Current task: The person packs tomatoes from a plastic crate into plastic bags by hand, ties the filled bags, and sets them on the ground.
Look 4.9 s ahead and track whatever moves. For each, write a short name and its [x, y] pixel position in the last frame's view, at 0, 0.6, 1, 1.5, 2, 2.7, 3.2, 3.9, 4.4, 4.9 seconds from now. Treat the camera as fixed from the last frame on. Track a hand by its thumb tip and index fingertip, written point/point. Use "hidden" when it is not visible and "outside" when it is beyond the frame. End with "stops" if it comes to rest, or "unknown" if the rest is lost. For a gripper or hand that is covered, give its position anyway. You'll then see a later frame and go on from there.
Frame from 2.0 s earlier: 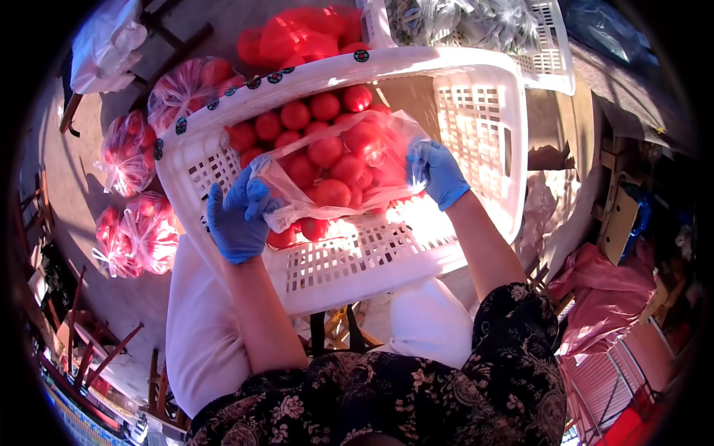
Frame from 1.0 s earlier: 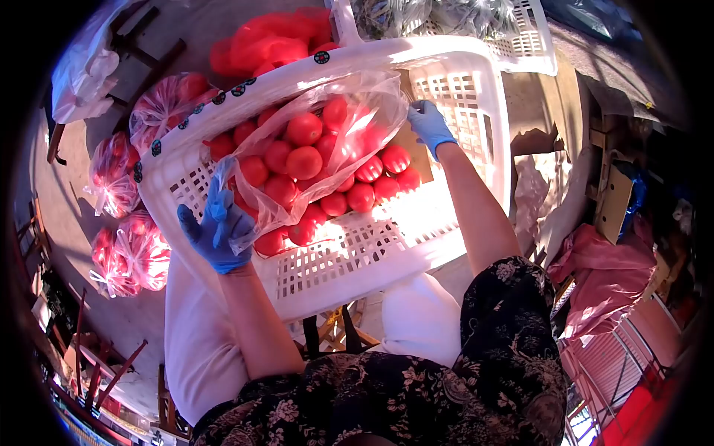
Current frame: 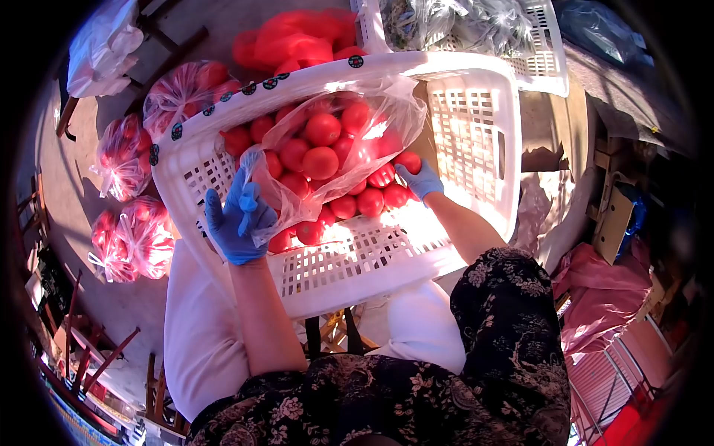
clear plastic bag of tomatoes: [329, 151] [298, 157] [300, 157] [304, 160] [306, 163] [305, 159] [330, 152] [326, 149] [329, 146] [323, 146]
red tomato: [408, 163] [308, 167] [262, 156] [258, 141] stops
red tomato: hidden hidden hidden hidden hidden hidden [397, 142] [426, 117] [422, 96] [399, 94]
red tomato: hidden hidden hidden hidden hidden hidden hidden [418, 138] [414, 112] [404, 137]
left hand: [209, 195]/[253, 158] [181, 222]/[228, 164] [181, 216]/[227, 164] [182, 215]/[233, 159] [179, 218]/[229, 160] [180, 208]/[227, 152] [206, 190]/[252, 141] [215, 184]/[260, 144] [227, 179]/[269, 146] [225, 178]/[267, 144]
right hand: [398, 166]/[417, 163] [311, 203]/[322, 146] [270, 163]/[257, 137] [352, 151]/[334, 118] [317, 165]/[308, 143] [328, 146]/[316, 131] [402, 192]/[398, 176] [410, 150]/[433, 126] [403, 116]/[437, 98] [392, 106]/[415, 81]

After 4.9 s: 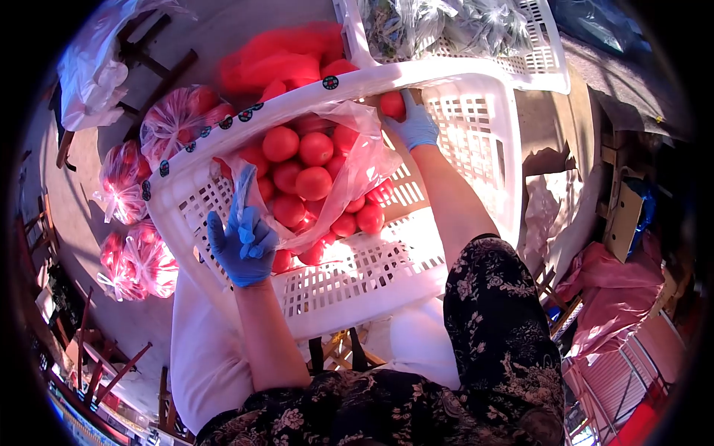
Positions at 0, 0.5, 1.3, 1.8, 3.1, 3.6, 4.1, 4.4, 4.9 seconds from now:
clear plastic bag of tomatoes: [307, 173] [259, 192] [277, 214] [282, 356] [287, 269] [289, 218] [268, 210] [260, 203] [276, 205]
red tomato: [392, 105] [342, 177] hidden hidden hidden hidden hidden hidden hidden
red tomato: [394, 154] [356, 234] hidden hidden hidden hidden hidden hidden hidden
red tomato: hidden hidden hidden hidden [382, 278] [374, 190] [295, 245] [280, 177] hidden
left hand: [211, 213]/[252, 175] [180, 236]/[218, 184] [204, 277]/[215, 278] [174, 359]/[187, 352] [213, 235]/[228, 228] [190, 225]/[212, 192] [196, 227]/[213, 191] [186, 226]/[208, 193] [206, 237]/[218, 188]
right hand: [384, 119]/[408, 91] [372, 199]/[314, 168] [371, 137]/[392, 131] [386, 251]/[386, 279] [329, 181]/[311, 178] [376, 205]/[389, 175] [293, 277]/[281, 228] [276, 203]/[297, 170] [344, 151]/[384, 113]

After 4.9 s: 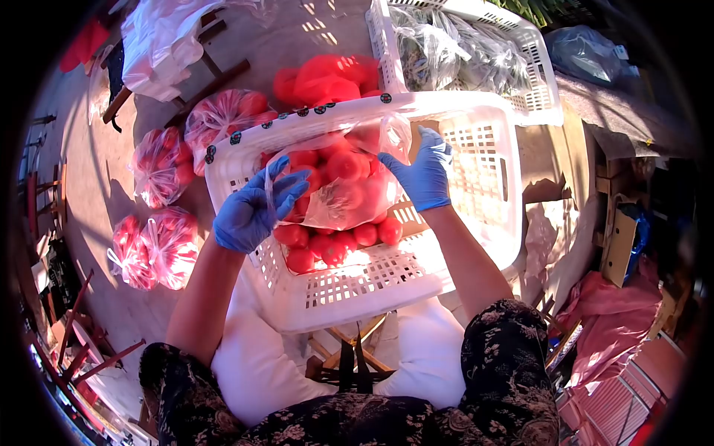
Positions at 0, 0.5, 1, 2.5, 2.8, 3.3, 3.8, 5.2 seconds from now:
clear plastic bag of tomatoes: [338, 178] [332, 180] [329, 181] [330, 184] [333, 180] [339, 185] [323, 187] [144, 245]
left hand: [273, 194]/[289, 159] [312, 190]/[331, 190] [348, 206]/[347, 222] [277, 157]/[276, 170] [324, 193]/[328, 163] [283, 176]/[289, 176] [342, 174]/[346, 165] [108, 277]/[101, 284]
right hand: [388, 152]/[420, 127] [382, 165]/[392, 175] [328, 232]/[321, 236] [372, 167]/[372, 174] [349, 190]/[333, 199] [386, 174]/[379, 180] [337, 188]/[337, 181] [257, 190]/[244, 176]

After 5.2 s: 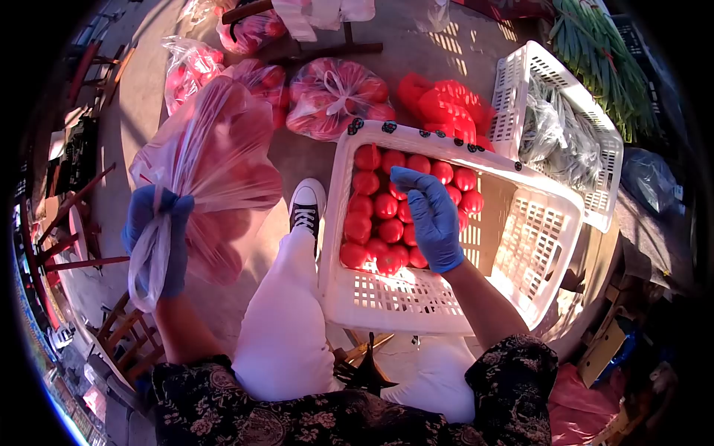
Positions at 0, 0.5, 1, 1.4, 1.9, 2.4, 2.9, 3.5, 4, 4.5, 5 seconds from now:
clear plastic bag of tomatoes: [212, 173] [273, 182] [272, 179] [271, 179] [282, 182] stops
bundle of empty plastic bags: [324, 13] [324, 13] [324, 13] [324, 13] [324, 13] [324, 13] [324, 13] outside outside outside outside
left hand: [181, 198]/[167, 203] [245, 188]/[238, 186] [258, 192]/[254, 178] [257, 186]/[249, 185] [296, 205]/[298, 196] [318, 228]/[320, 212] [310, 86]/[311, 63] [286, 11]/[300, 2] outside outside outside
right hand: [411, 194]/[404, 175] [278, 178]/[258, 164] [268, 186]/[264, 175] [270, 179]/[265, 172] [275, 171]/[268, 169] [281, 172]/[273, 172] [299, 155]/[290, 125] [360, 40]/[394, 10] [338, 15]/[338, 6] [399, 6]/[398, 9] [437, 31]/[431, 27]

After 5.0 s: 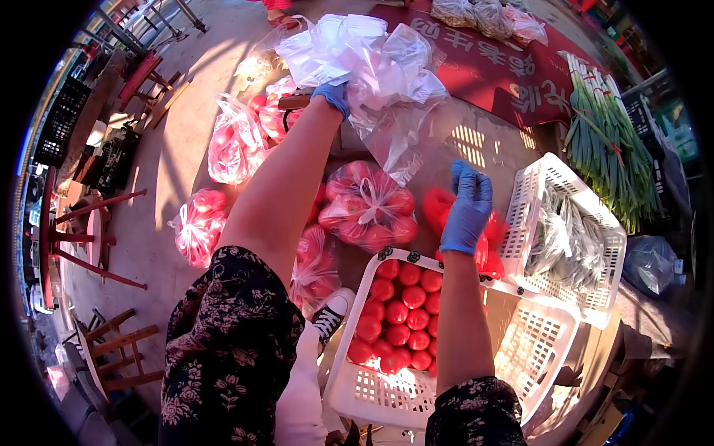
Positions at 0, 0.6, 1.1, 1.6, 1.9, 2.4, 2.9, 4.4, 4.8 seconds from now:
bundle of empty plastic bags: [363, 65] [436, 127] [384, 61] [361, 59] [372, 80] stops
empty clear plastic bag: hidden hidden [461, 143] [526, 241] [559, 340] outside [507, 428] [505, 425] [497, 424]
left hand: [361, 58]/[358, 54] [424, 140]/[427, 128] [357, 47]/[358, 38] [299, 74]/[267, 85] [376, 138]/[367, 115] outside outside/[525, 408] [487, 431]/[487, 410] [473, 420]/[479, 383]
right hand: [467, 172]/[463, 166] [459, 151]/[440, 137] [519, 191]/[512, 194] [602, 249]/[592, 266] [647, 309]/[623, 345] unknown

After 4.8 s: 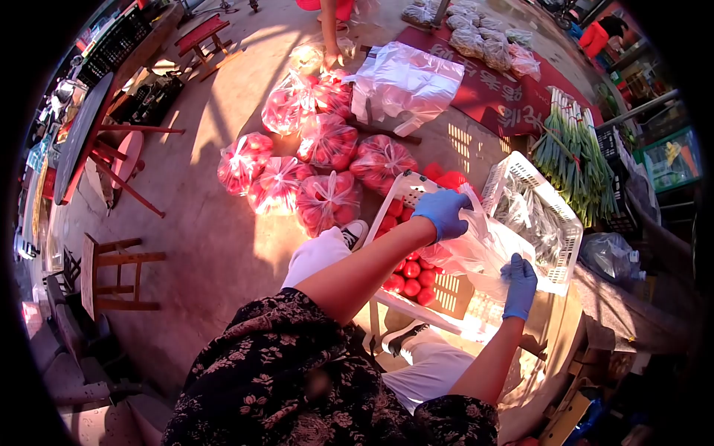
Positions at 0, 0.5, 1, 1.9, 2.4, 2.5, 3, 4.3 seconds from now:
empty clear plastic bag: [482, 245] [483, 256] [493, 237] [464, 247] [464, 236] [426, 222] [464, 244] [476, 247]
left hand: [468, 223]/[467, 201] [480, 241]/[480, 228] [483, 220]/[479, 222] [483, 222]/[481, 217] [476, 211]/[470, 208] [484, 242]/[479, 238] [454, 211]/[463, 174] [478, 201]/[473, 203]
right hand: [514, 257]/[507, 262] [504, 257]/[500, 261] [511, 259]/[518, 234] [482, 257]/[520, 229] [492, 260]/[512, 237] [464, 254]/[487, 228] [501, 257]/[491, 269] [551, 267]/[519, 245]

